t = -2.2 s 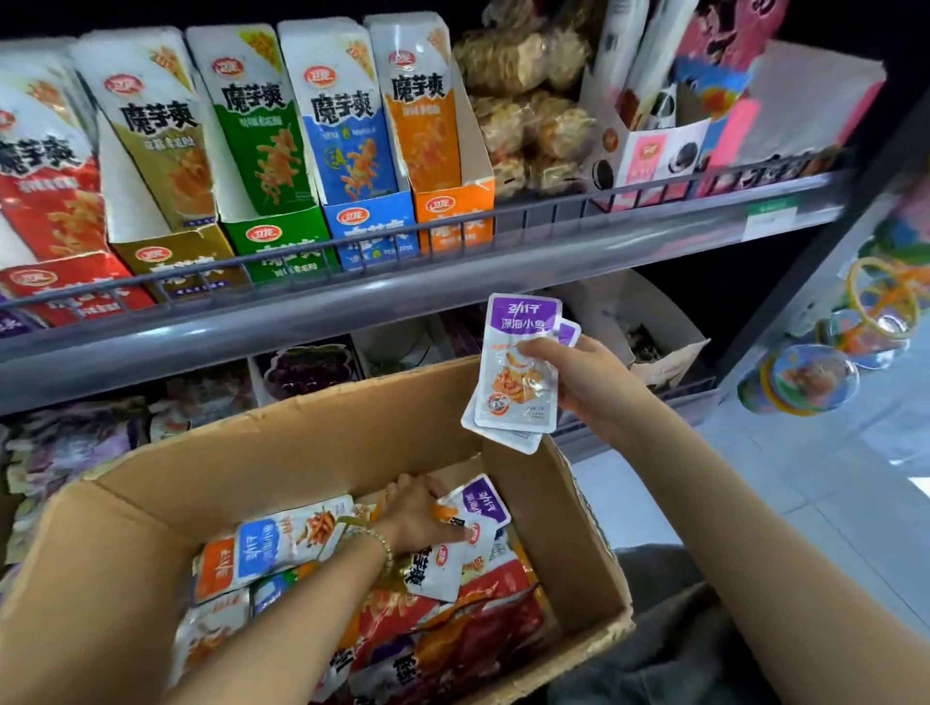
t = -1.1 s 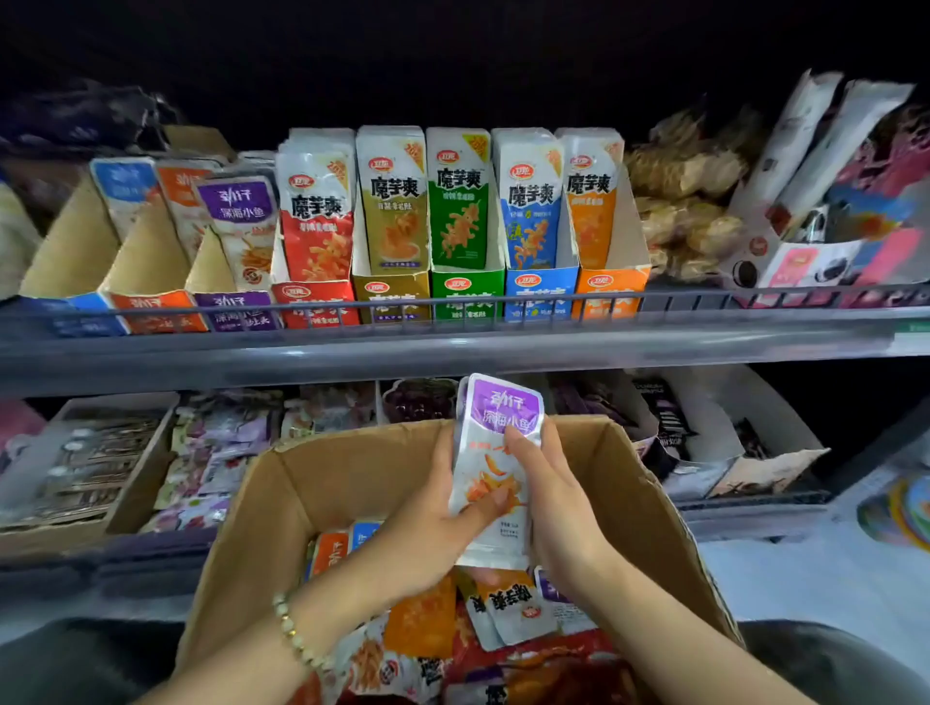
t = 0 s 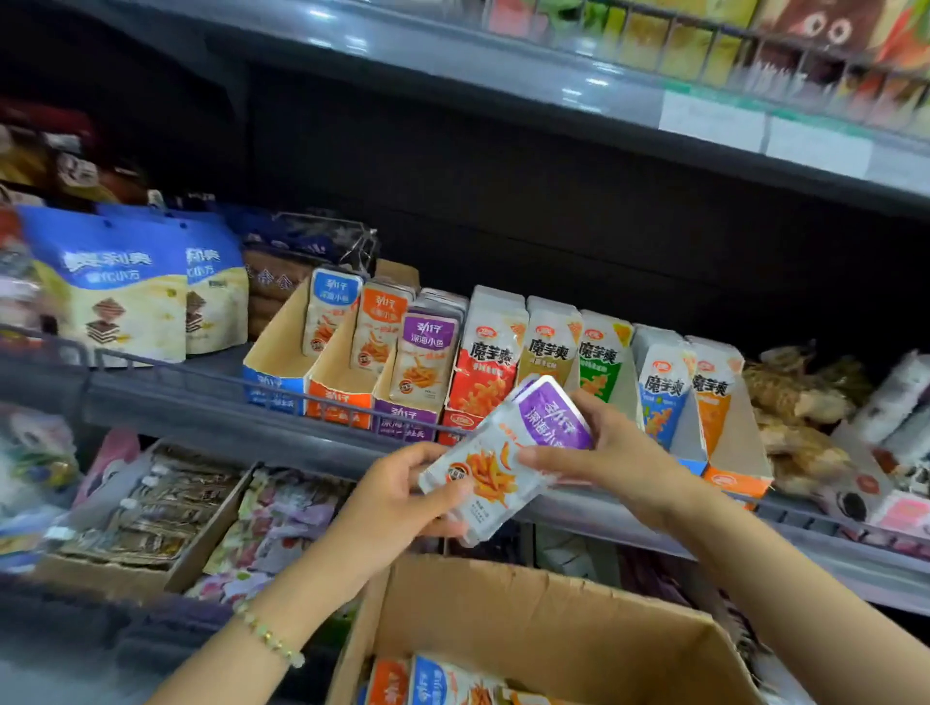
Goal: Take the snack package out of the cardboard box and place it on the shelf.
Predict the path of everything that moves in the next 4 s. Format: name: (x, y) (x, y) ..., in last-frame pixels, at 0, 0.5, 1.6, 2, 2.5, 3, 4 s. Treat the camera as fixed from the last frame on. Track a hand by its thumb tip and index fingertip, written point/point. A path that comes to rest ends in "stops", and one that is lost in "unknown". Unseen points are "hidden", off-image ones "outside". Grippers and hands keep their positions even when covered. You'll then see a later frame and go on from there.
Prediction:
purple and white snack packets: (504, 458) (452, 318) (417, 360) stops
blue and white snack packets: (453, 686) (453, 686) (453, 686) (453, 686) (452, 689) (437, 700) (341, 538)
left hand: (473, 484)/(468, 464) (380, 367)/(373, 335) (390, 390)/(392, 387) (382, 453)/(372, 421) (396, 642)/(370, 571) (405, 623)/(371, 541) (329, 532)/(338, 516)
right hand: (520, 460)/(530, 413) (456, 316)/(474, 285) (405, 358)/(419, 296) (414, 387)/(425, 327) outside/(459, 685) outside (387, 668)/(378, 664)

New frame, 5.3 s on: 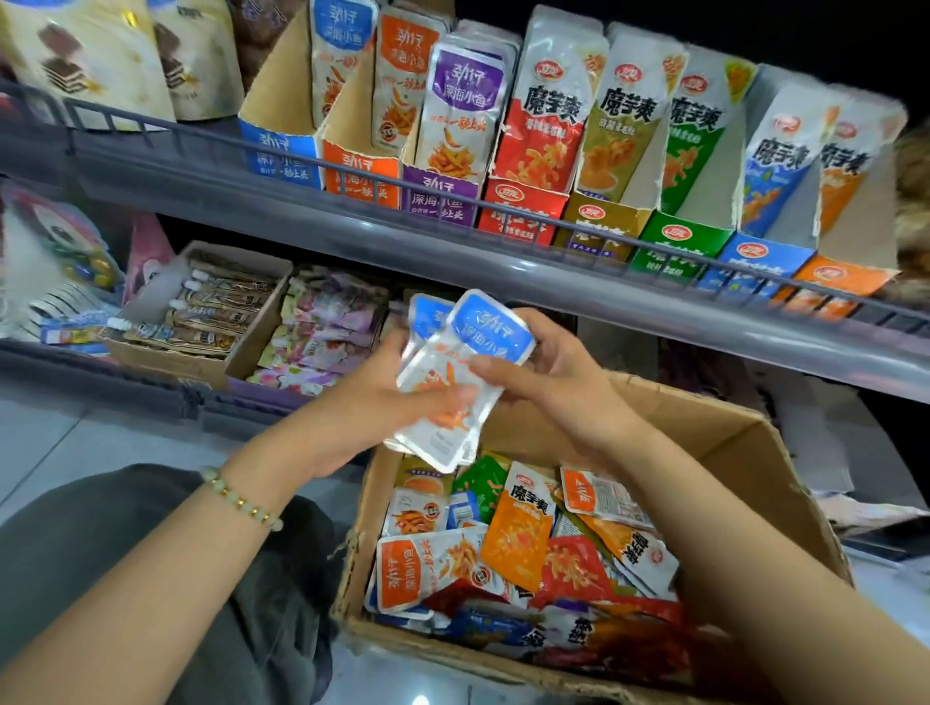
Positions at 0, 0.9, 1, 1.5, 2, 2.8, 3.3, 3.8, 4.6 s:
blue and white snack packets: (453, 381) (385, 297) (407, 297) (474, 322) (492, 347) (468, 341) (405, 90) outside (307, 73)
left hand: (469, 384)/(463, 345) (388, 298)/(399, 293) (404, 302)/(419, 288) (478, 350)/(474, 301) (496, 360)/(451, 250) (473, 353)/(465, 274) (355, 122)/(380, 105) (228, 8)/outside (283, 81)/(264, 27)
right hand: (481, 350)/(481, 325) (608, 324)/(601, 311) (596, 311)/(592, 302) (504, 297)/(507, 289) (500, 290)/(489, 280) (492, 307)/(488, 278) (452, 98)/(445, 90) outside (325, 88)/outside

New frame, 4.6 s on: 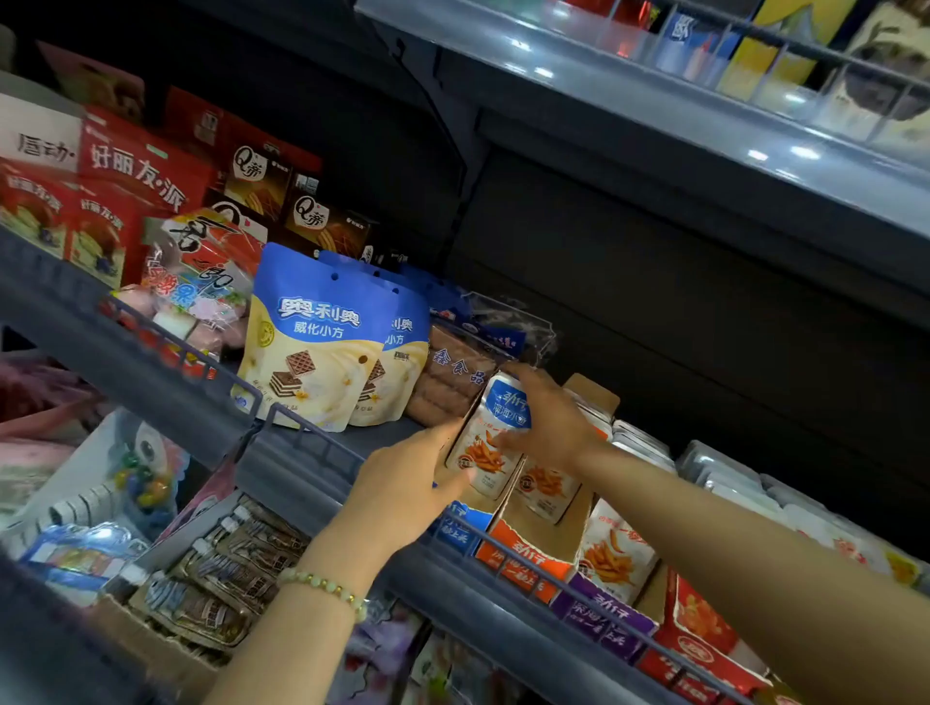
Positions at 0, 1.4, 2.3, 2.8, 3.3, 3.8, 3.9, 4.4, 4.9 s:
blue and white snack packets: (488, 436) (506, 423) stops
left hand: (483, 459)/(477, 406) outside outside outside outside outside outside outside outside
right hand: (491, 442)/(501, 368) outside outside outside outside outside outside outside outside

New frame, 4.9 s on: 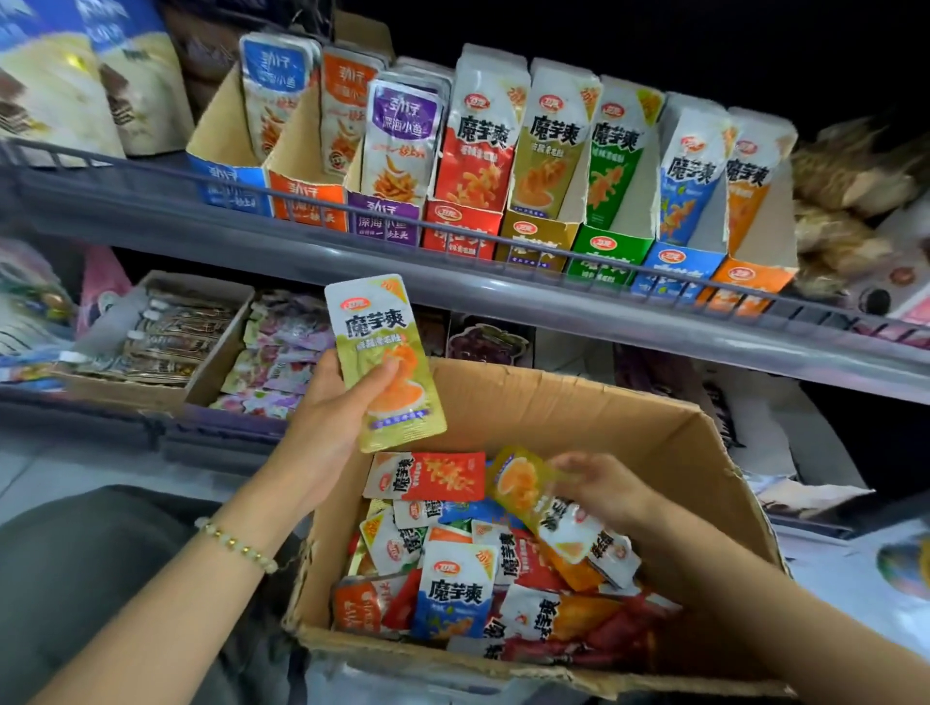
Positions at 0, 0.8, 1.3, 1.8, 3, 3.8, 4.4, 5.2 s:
gold konjac snack packets: (385, 362) (264, 336) (353, 353) (365, 353) (640, 362) (679, 378) (653, 212) (556, 147)
left hand: (396, 359)/(389, 332) (251, 325)/(266, 317) (350, 352)/(356, 333) (359, 351)/(365, 335) (660, 369)/(656, 328) (677, 427)/(664, 338) (642, 292)/(664, 166) (536, 211)/(515, 221)
right hand: (540, 484)/(540, 475) (386, 540)/(377, 511) (405, 559)/(396, 526) (438, 495)/(447, 493) (660, 350)/(631, 339) (704, 361)/(742, 300) (673, 204)/(683, 144) (556, 151)/(560, 83)

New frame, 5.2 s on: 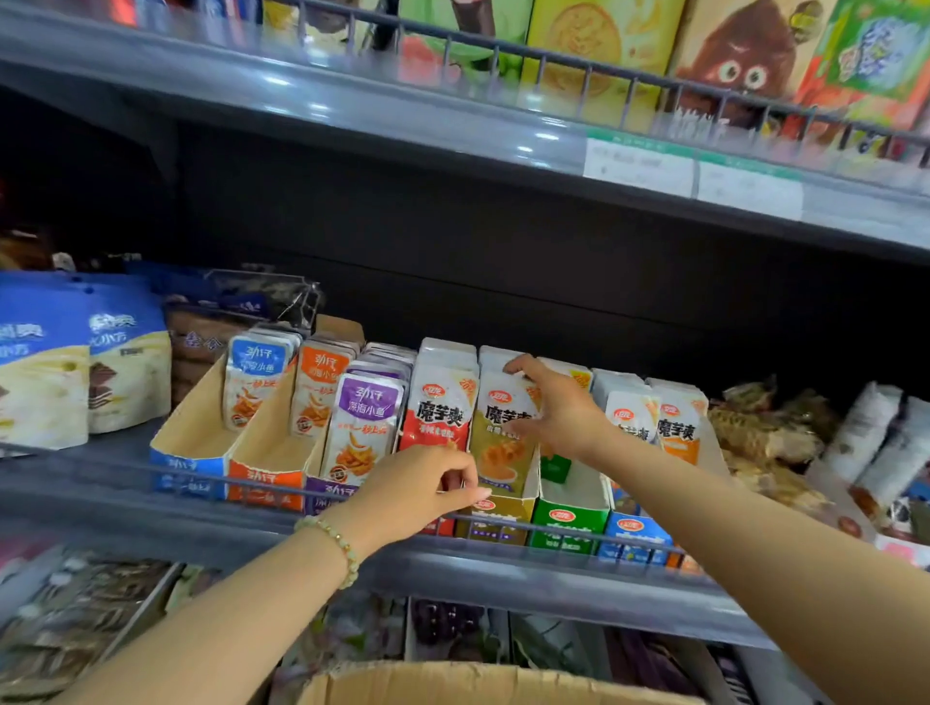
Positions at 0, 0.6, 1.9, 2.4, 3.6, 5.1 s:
left hand: (492, 491)/(473, 497) (493, 491)/(477, 491) outside outside outside outside
right hand: (506, 424)/(503, 371) (502, 412)/(495, 343) outside outside outside outside

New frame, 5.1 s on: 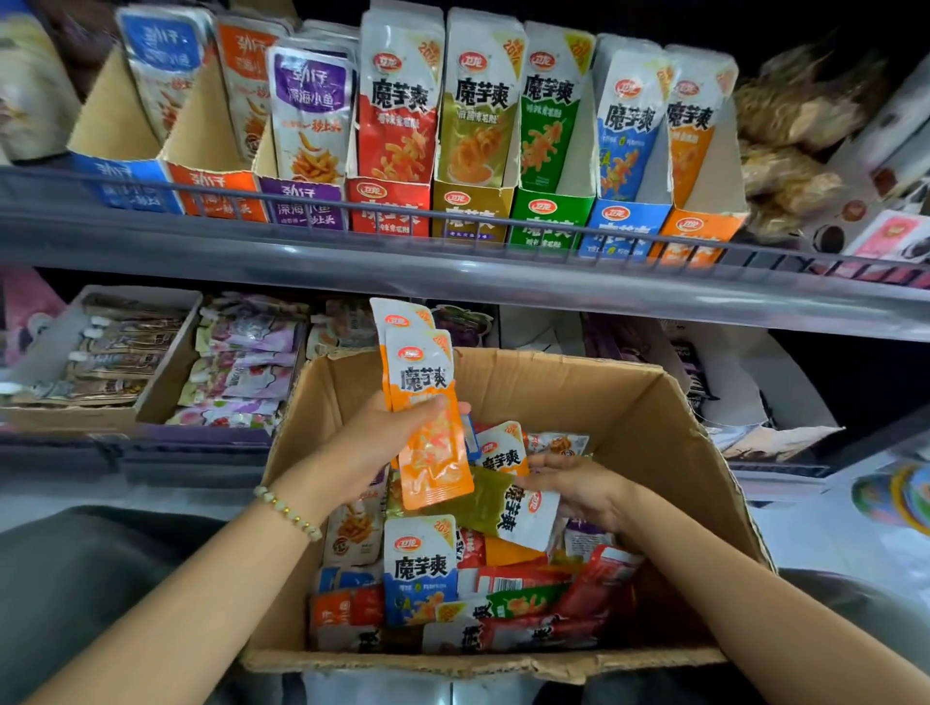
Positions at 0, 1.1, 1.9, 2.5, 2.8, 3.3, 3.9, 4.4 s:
orange konjac snack packets: (423, 407) (584, 355) (656, 356) (818, 96) (708, 166) (678, 148) (704, 131) (704, 131)
left hand: (445, 397)/(456, 385) (605, 382)/(585, 336) (664, 404)/(656, 338) (708, 188)/(683, 155) (696, 218)/(681, 219) (694, 216)/(684, 218) (668, 237)/(670, 180) (491, 493)/(468, 459)
right hand: (514, 487)/(515, 473) (605, 330)/(585, 315) (697, 340)/(693, 295) (871, 69)/(900, 42) (728, 147)/(739, 78) (696, 127)/(701, 41) (721, 141)/(733, 65) (528, 487)/(525, 456)

